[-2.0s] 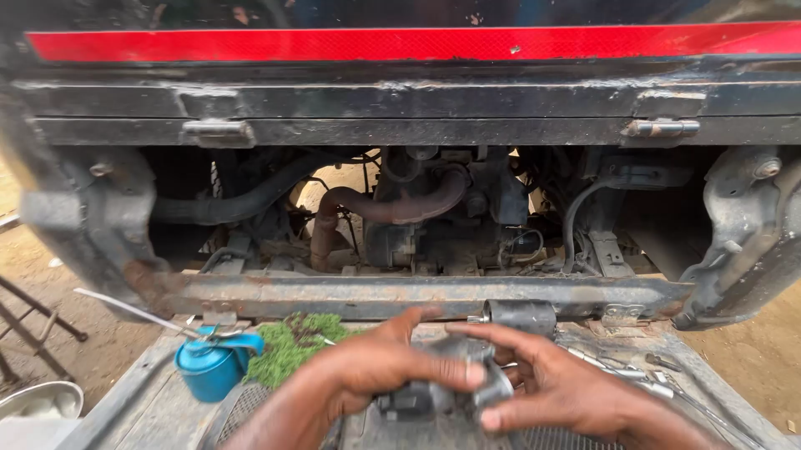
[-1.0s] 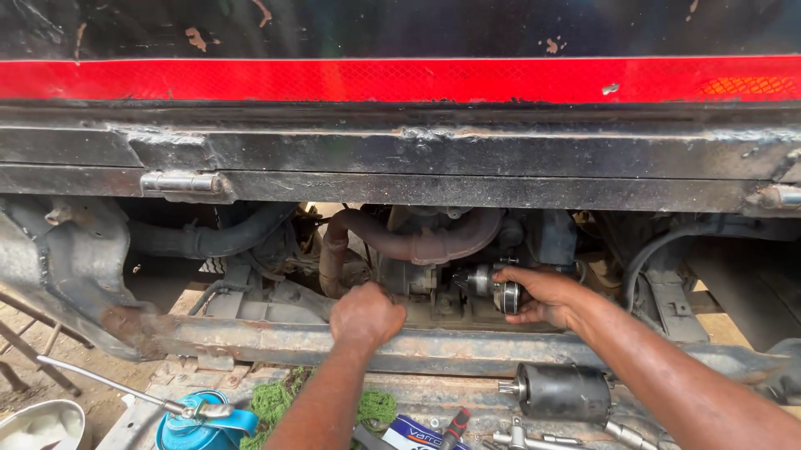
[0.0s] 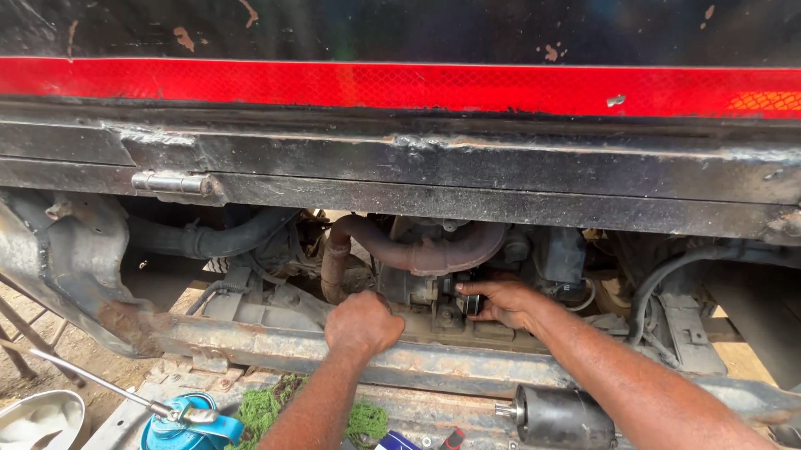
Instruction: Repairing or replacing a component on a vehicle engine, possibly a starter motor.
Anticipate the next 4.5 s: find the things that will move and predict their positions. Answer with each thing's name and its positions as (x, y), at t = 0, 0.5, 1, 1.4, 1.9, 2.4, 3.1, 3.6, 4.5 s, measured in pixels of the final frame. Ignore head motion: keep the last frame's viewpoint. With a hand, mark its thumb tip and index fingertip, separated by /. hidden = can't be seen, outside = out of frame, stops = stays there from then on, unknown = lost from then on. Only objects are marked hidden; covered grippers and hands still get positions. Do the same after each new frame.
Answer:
right hand: (460, 288)/(459, 284) (459, 286)/(480, 278) (460, 286)/(464, 282) (461, 286)/(466, 285) (461, 285)/(470, 277) (462, 280)/(474, 288) (464, 286)/(469, 293) stops

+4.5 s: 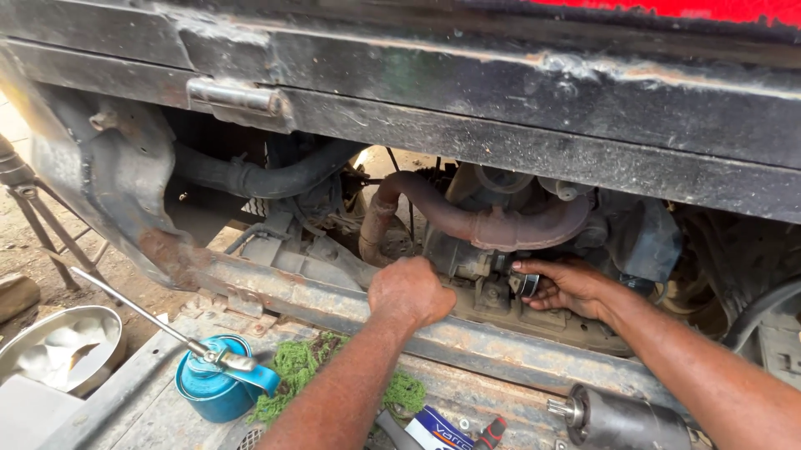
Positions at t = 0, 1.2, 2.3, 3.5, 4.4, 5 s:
metal starter motor drive housing: (521, 280) (525, 269) (525, 281) (439, 278) (400, 277) (400, 277)
blue oil can with long spout: (218, 382) (218, 382) (201, 386) (246, 435) (250, 444) (258, 437)
left hand: (441, 296)/(422, 290) (462, 295)/(444, 262) (240, 393)/(189, 358) (199, 407)/(202, 377) (200, 404)/(233, 379) (202, 399)/(231, 373)
right hand: (519, 267)/(521, 279) (532, 267)/(526, 268) (530, 272)/(535, 283) (451, 289)/(467, 317) (408, 284)/(424, 314) (415, 280)/(417, 305)

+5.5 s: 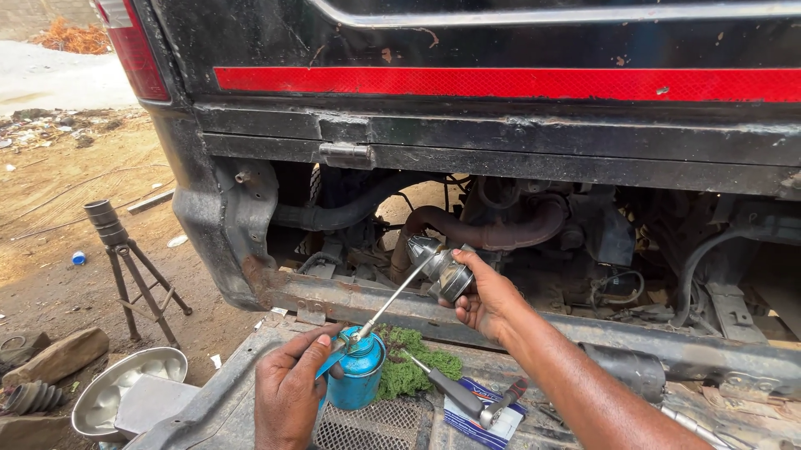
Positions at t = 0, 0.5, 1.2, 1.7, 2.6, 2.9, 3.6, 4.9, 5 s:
metal starter motor drive housing: (442, 267) (446, 259) (435, 272) (434, 270) (495, 257) (552, 282) (545, 285) (527, 285) (526, 285)
blue oil can with long spout: (354, 371) (355, 370) (357, 370) (355, 370) (266, 356) (256, 378) (276, 362) stops
left hand: (323, 339)/(336, 328) (324, 339)/(336, 330) (325, 336)/(340, 327) (322, 338)/(336, 329) (238, 324)/(238, 322) (237, 333)/(233, 339) (414, 295)/(405, 284) (451, 283)/(432, 287) (450, 284)/(433, 286)
right hand: (456, 251)/(450, 281) (465, 244)/(454, 276) (450, 256)/(445, 287) (450, 259)/(448, 288) (510, 259)/(512, 273) (567, 281)/(573, 295) (542, 274)/(550, 286) (523, 275)/(526, 285) (523, 273)/(525, 285)

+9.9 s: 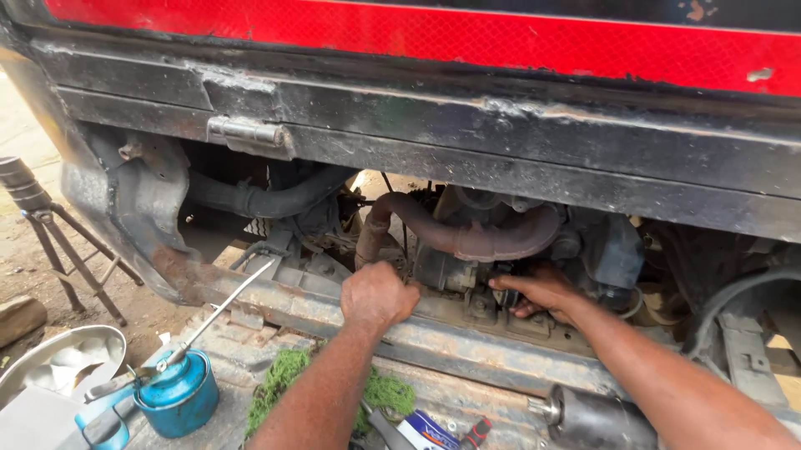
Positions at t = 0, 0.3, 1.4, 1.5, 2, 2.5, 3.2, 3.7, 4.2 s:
left hand: (415, 291)/(385, 291) (416, 288)/(388, 289) (414, 290)/(390, 293) (414, 290)/(390, 293) (415, 292)/(393, 294) (417, 294)/(392, 297) (419, 293)/(393, 286) (410, 298)/(389, 290) (416, 288)/(413, 286)
right hand: (493, 284)/(505, 286) (494, 284)/(512, 289) (502, 286)/(506, 292) (502, 285)/(506, 291) (499, 284)/(505, 291) (501, 283)/(508, 291) (538, 327)/(550, 310) outside outside

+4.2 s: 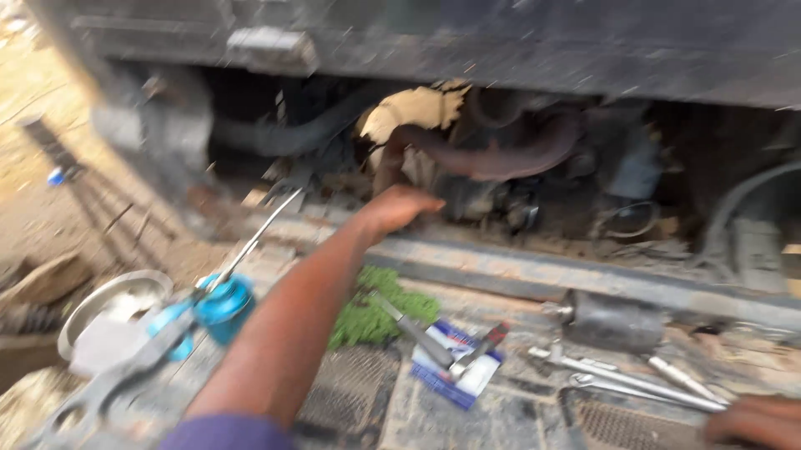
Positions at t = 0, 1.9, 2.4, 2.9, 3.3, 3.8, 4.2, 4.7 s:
left hand: (441, 207)/(437, 209) (515, 230)/(494, 224) (515, 228)/(493, 219) (509, 228)/(495, 222) (511, 234)/(494, 227) (511, 233)/(499, 224) (515, 234)/(502, 225) (518, 235)/(502, 226)

